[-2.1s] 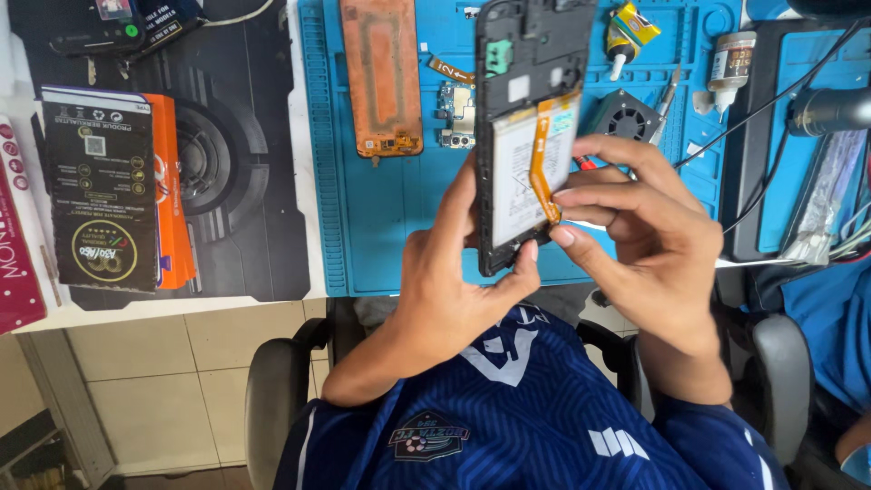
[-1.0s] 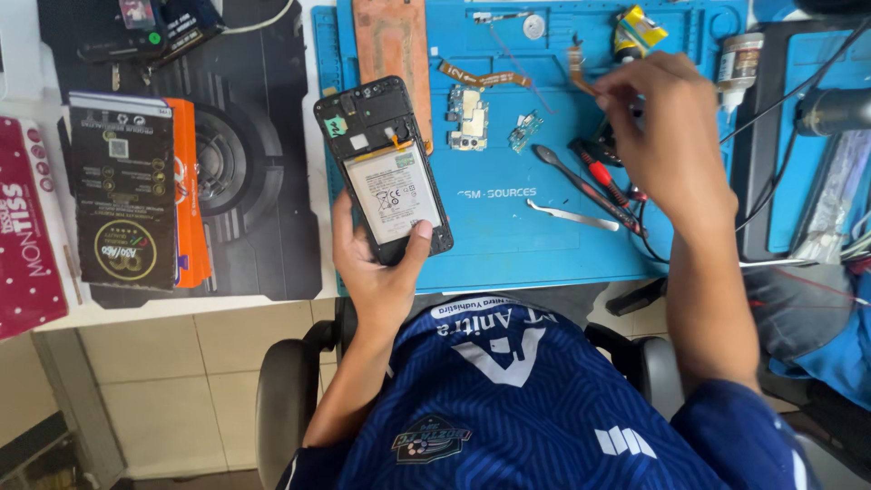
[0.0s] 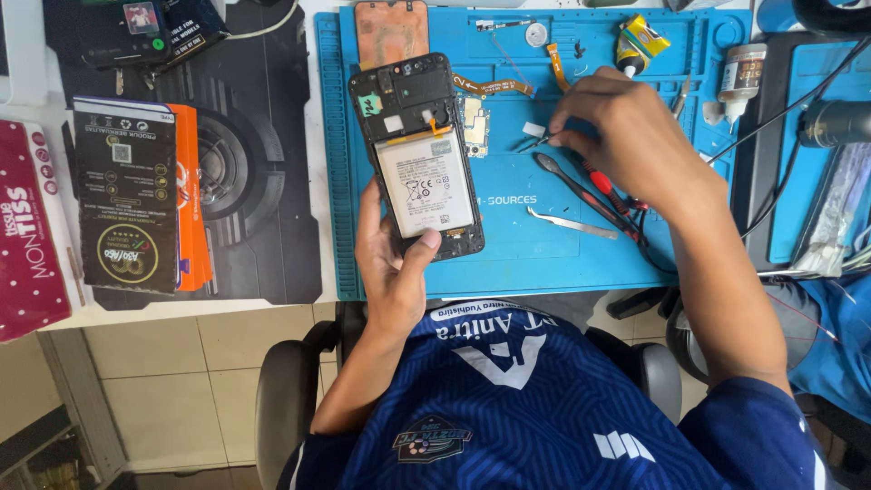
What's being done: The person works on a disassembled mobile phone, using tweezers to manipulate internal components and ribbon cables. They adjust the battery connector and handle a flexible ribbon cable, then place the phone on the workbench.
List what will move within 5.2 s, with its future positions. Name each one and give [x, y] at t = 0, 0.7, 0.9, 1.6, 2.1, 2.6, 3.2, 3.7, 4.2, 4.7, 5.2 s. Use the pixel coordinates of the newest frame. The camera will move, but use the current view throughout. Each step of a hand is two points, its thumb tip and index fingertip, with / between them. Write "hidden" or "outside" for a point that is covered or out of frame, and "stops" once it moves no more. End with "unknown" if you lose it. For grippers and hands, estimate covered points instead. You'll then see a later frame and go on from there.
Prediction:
black phone frame with white battery: [416, 158] [439, 139] [439, 141] [446, 142] [471, 132] [459, 134] [445, 133] stops
small green charging board: [532, 142] [575, 150] [579, 146] [604, 116] [576, 124] [585, 108] [543, 113] [510, 128] stops
phone motherboard with metal shields: [474, 127] [514, 158] stops
left hand: [435, 234]/[388, 167] [462, 229]/[406, 151] [462, 225]/[408, 148] [464, 208]/[418, 148] [486, 195]/[448, 134] [476, 197]/[433, 138] [463, 194]/[422, 137] [461, 194]/[420, 137] [454, 192]/[411, 137] [456, 195]/[414, 138] [466, 199]/[420, 138]
right hand: [557, 141]/[558, 124] [597, 166]/[605, 152] [604, 152]/[613, 141] [625, 121]/[633, 126] [594, 132]/[598, 123] [608, 118]/[612, 107] [565, 106]/[553, 92] [571, 99]/[583, 79] [572, 109]/[580, 91] [581, 97]/[595, 87] [565, 114]/[582, 99]

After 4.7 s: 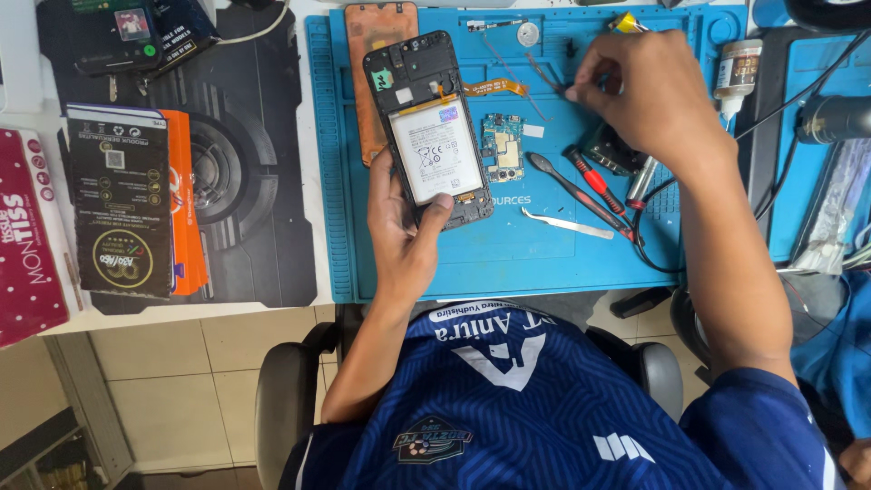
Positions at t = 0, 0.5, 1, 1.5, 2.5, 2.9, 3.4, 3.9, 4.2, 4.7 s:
black phone frame with white battery: [429, 132] [431, 133] [434, 134] [443, 136] [450, 138] [450, 139] [454, 142] [494, 148] [509, 153] [527, 160]
orange flex ribbon cable: [551, 80] [550, 85] [560, 73] [491, 159] [453, 165] [450, 166] [504, 146] [558, 173] [571, 179] [577, 260]
left hand: [449, 195]/[406, 138] [459, 199]/[412, 138] [468, 206]/[415, 142] [472, 215]/[415, 140] [471, 230]/[413, 147] [468, 229]/[415, 147] [478, 227]/[423, 147] [511, 254]/[451, 165] [522, 269]/[461, 181] [529, 276]/[473, 186]
right hand: [575, 93]/[590, 83] [560, 111]/[576, 96] [580, 93]/[577, 88] [502, 183]/[501, 170] [474, 189]/[470, 176] [472, 188]/[467, 174] [518, 182]/[519, 164] [572, 219]/[576, 195] [569, 261]/[574, 227] [557, 264]/[568, 238]

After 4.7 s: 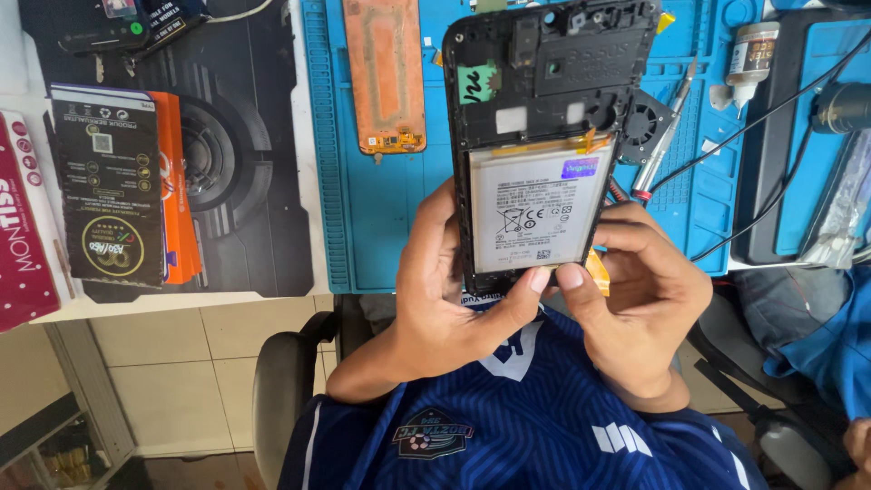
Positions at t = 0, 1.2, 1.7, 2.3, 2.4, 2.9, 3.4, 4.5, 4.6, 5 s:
black phone frame with white battery: [539, 150] [557, 157] [555, 156] [537, 150] [538, 150] [543, 152] [536, 154] [539, 161] [544, 166] [556, 166]
left hand: [537, 275]/[480, 178] [535, 285]/[485, 181] [539, 285]/[483, 182] [532, 281]/[480, 180] [533, 279]/[478, 179] [534, 283]/[479, 180] [528, 287]/[478, 185] [530, 288]/[482, 187] stops
right hand: [567, 261]/[579, 234] [562, 276]/[586, 255] [559, 274]/[584, 253] [557, 279]/[575, 251] [558, 279]/[573, 254] [557, 276]/[576, 253] [552, 283]/[572, 259] [554, 284]/[572, 259] [552, 282]/[575, 256] [557, 283]/[584, 258]

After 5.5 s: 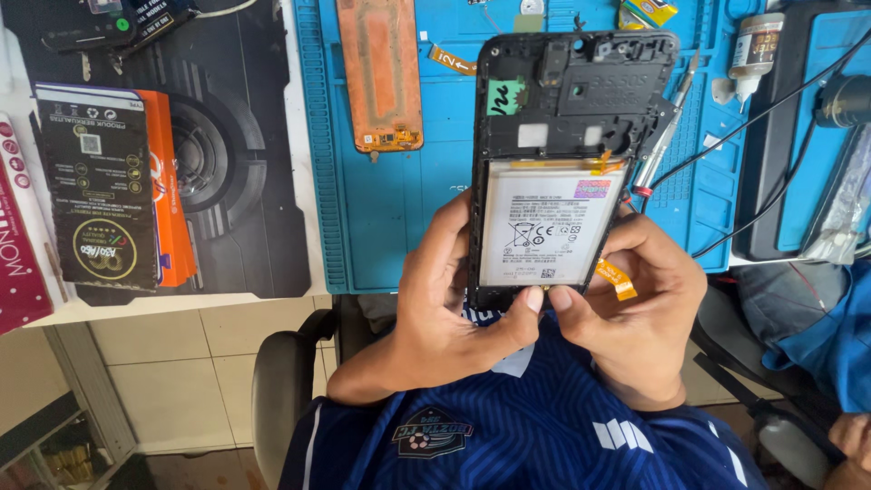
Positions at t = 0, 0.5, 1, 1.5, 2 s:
black phone frame with white battery: [559, 167] [565, 169] [558, 173] [532, 165] [554, 175]
orange flex ribbon cable: [616, 279] [619, 276] [610, 275] [594, 280] [604, 281]
right hand: [557, 284]/[586, 258] [558, 286]/[585, 257] [553, 285]/[580, 251] [554, 291]/[568, 256] [557, 287]/[579, 256]

